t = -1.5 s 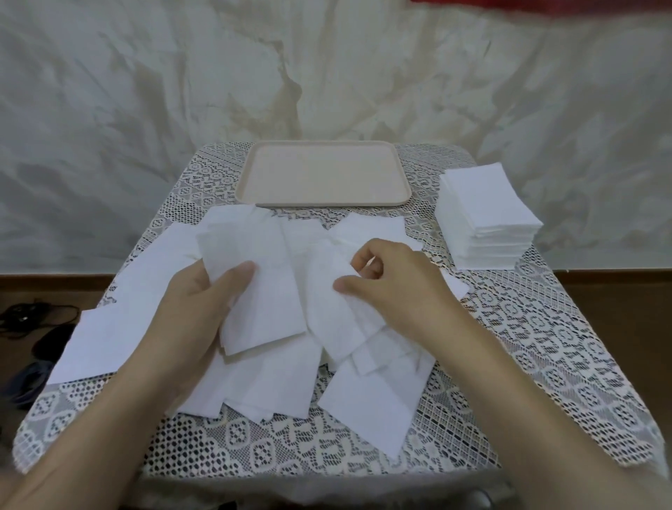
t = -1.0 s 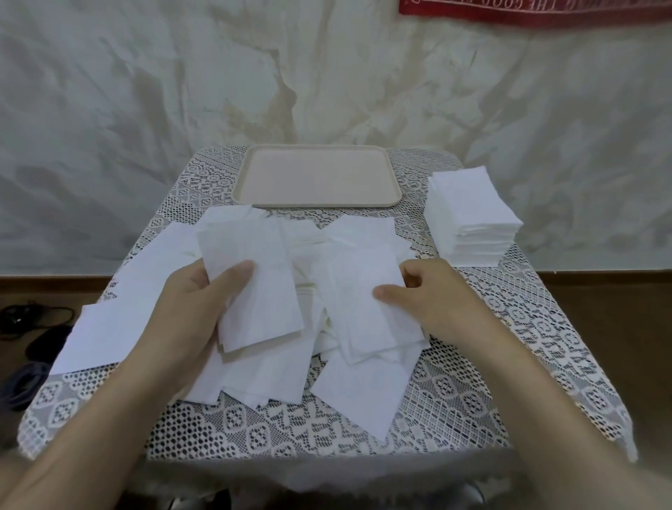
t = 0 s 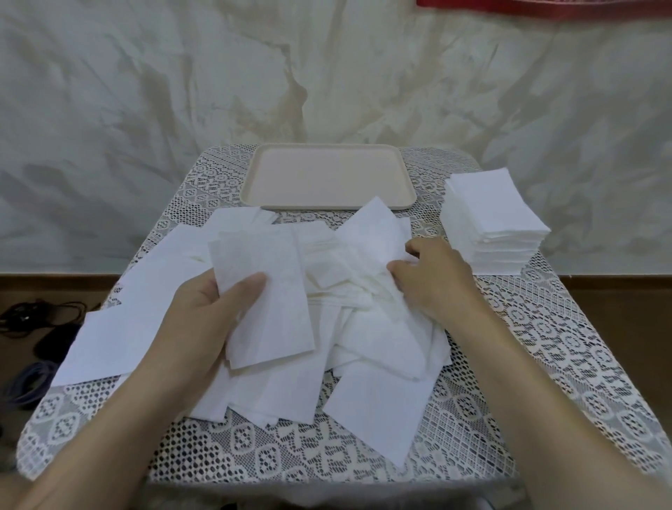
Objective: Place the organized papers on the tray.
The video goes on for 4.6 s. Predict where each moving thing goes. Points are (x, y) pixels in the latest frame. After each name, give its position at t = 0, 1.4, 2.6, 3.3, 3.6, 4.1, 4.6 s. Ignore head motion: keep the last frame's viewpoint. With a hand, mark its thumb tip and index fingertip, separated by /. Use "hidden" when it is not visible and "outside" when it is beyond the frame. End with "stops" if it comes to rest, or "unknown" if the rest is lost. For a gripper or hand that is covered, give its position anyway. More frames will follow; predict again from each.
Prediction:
stack of white paper napkins: (265, 297) (262, 296) (288, 304) (304, 310) (315, 311) (299, 304) (313, 263)
small bunch of white napkins: (370, 252) (380, 302) (347, 310) (341, 317) hidden hidden hidden
left hand: (254, 277)/(271, 277) (253, 277)/(272, 280) (267, 270)/(288, 298) (276, 280)/(306, 288) (281, 280)/(306, 277) (275, 272)/(299, 267) (267, 268)/(270, 246)
right hand: (396, 265)/(416, 271) (382, 297)/(385, 298) (345, 293)/(341, 288) (334, 295)/(336, 299) (343, 282)/(354, 298) (316, 288)/(341, 287) (360, 250)/(360, 253)

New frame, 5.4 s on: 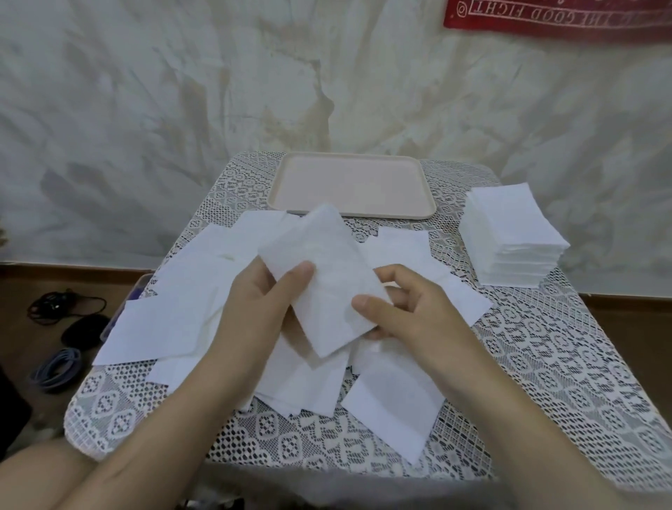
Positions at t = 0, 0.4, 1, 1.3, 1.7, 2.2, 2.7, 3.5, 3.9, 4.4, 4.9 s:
stack of white paper napkins: (324, 280) (337, 328) (303, 285) (302, 289) (303, 293) (302, 292) (305, 291) (304, 291) (293, 288) (292, 291) (298, 289)
small bunch of white napkins: hidden hidden (388, 273) (381, 274) (387, 285) (371, 284) (398, 302) (390, 297) (375, 316) (376, 292) (401, 308)
left hand: (308, 267)/(319, 256) (330, 282)/(340, 281) (294, 261)/(302, 271) (296, 263)/(299, 270) (294, 266)/(303, 268) (293, 262)/(295, 268) (303, 258)/(289, 273) (291, 267)/(299, 268) (279, 266)/(293, 264) (276, 271)/(291, 266) (286, 261)/(289, 267)
right hand: (354, 298)/(356, 289) (348, 289)/(340, 303) (380, 287)/(374, 268) (377, 279)/(376, 281) (386, 310)/(386, 318) (379, 281)/(380, 262) (402, 320)/(413, 314) (399, 293)/(422, 301) (378, 301)/(393, 316) (375, 279)/(379, 270) (427, 288)/(422, 290)

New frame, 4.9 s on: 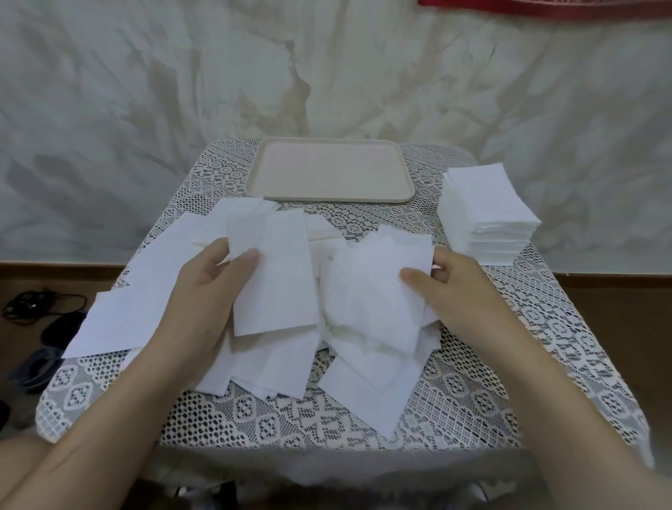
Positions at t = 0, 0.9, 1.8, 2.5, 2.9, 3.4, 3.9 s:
stack of white paper napkins: (273, 272) (277, 277) (299, 274) (305, 276) (304, 276) (312, 283) (315, 285)
small bunch of white napkins: (378, 288) (377, 281) (334, 279) (330, 284) (338, 284) (323, 294) hidden
left hand: (258, 244)/(264, 251) (256, 255)/(274, 246) (273, 260)/(296, 256) (280, 262)/(301, 256) (277, 262)/(302, 267) (288, 258)/(309, 267) (285, 261)/(309, 262)
right hand: (403, 268)/(399, 269) (378, 265)/(382, 268) (349, 274)/(345, 273) (342, 280)/(336, 278) (359, 269)/(358, 274) (337, 279)/(340, 288) (359, 251)/(365, 276)

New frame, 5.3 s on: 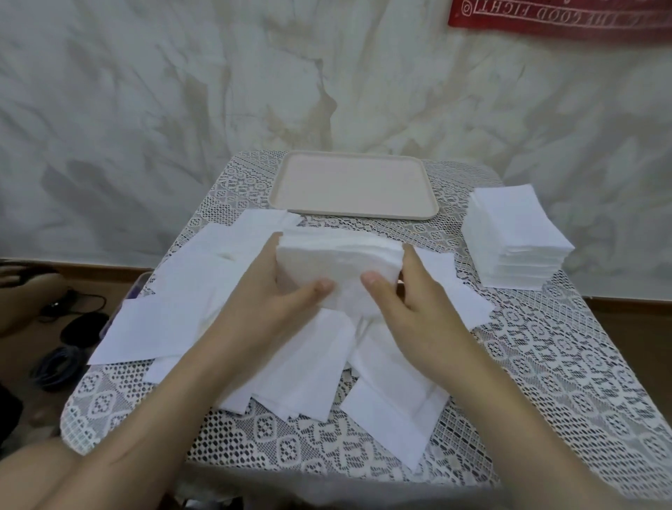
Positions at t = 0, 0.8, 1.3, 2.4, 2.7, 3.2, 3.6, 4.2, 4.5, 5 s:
stack of white paper napkins: (339, 271) (344, 276) (324, 278) (346, 291) (344, 307) (341, 319) (342, 321) (323, 301) (322, 299) (291, 290)
small bunch of white napkins: hidden hidden hidden hidden hidden hidden hidden (398, 343) (400, 338) (370, 308)
left hand: (330, 281)/(319, 245) (330, 281)/(323, 249) (308, 264)/(313, 245) (341, 290)/(340, 269) (346, 278)/(344, 266) (330, 278)/(338, 268) (335, 287)/(340, 273) (324, 278)/(323, 268) (315, 279)/(321, 267) (285, 268)/(295, 256)
right hand: (365, 272)/(379, 270) (373, 290)/(382, 292) (361, 293)/(358, 294) (371, 268)/(374, 300) (361, 281)/(373, 309) (385, 282)/(383, 319) (368, 294)/(368, 316) (398, 324)/(414, 289) (409, 309)/(410, 301) (380, 327)/(383, 326)

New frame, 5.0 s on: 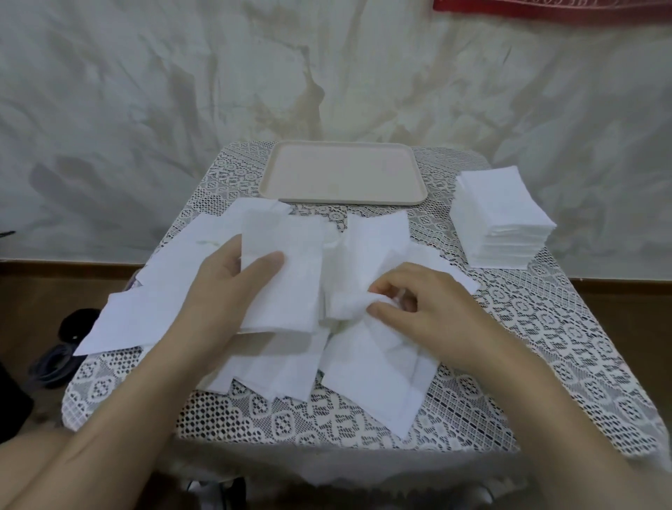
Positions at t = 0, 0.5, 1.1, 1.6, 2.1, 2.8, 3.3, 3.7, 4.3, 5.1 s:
stack of white paper napkins: (281, 273) (291, 279) (296, 278) (296, 280) (293, 280) (288, 281) (290, 280) (290, 279) (301, 282) (297, 279)
small bunch of white napkins: (359, 289) (381, 296) (389, 295) (390, 305) (389, 287) (386, 299) (385, 299) (398, 292) (356, 290) (349, 299)
left hand: (275, 252)/(284, 240) (288, 260)/(296, 248) (293, 259)/(301, 247) (292, 261)/(302, 247) (285, 262)/(296, 249) (281, 260)/(291, 247) (284, 261)/(295, 247) (280, 257)/(293, 245) (280, 247)/(292, 238) (277, 249)/(296, 241)
right hand: (369, 307)/(372, 305) (393, 286)/(411, 275) (417, 279)/(425, 281) (400, 299)/(396, 299) (394, 266)/(408, 276) (395, 292)/(402, 294) (395, 285)/(403, 293) (411, 273)/(413, 264) (360, 266)/(359, 265) (364, 263)/(375, 276)

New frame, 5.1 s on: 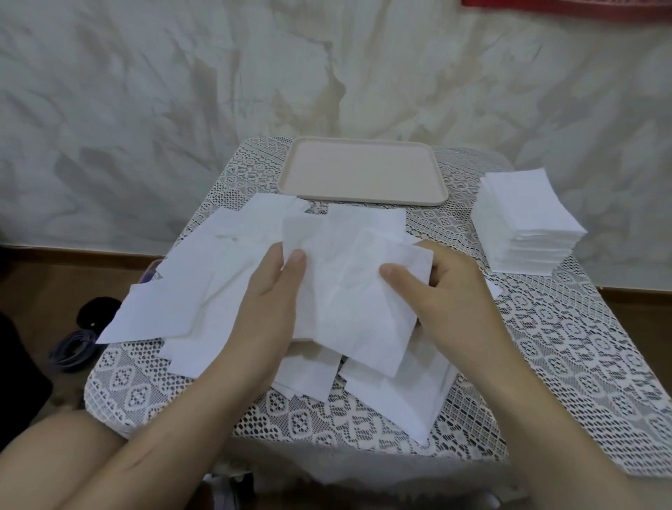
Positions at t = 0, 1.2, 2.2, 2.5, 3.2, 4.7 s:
stack of white paper napkins: (318, 278) (353, 299) (339, 286) (348, 282) (330, 288) (322, 287)
small bunch of white napkins: hidden hidden (421, 271) (421, 271) (418, 300) (428, 309)
left hand: (298, 246)/(319, 239) (323, 257)/(341, 251) (335, 257)/(332, 251) (347, 271)/(342, 269) (322, 267)/(331, 265) (314, 265)/(325, 261)
right hand: (387, 263)/(397, 278) (371, 265)/(376, 274) (354, 291)/(352, 293) (374, 294)/(374, 308) (422, 287)/(440, 289) (439, 282)/(452, 295)

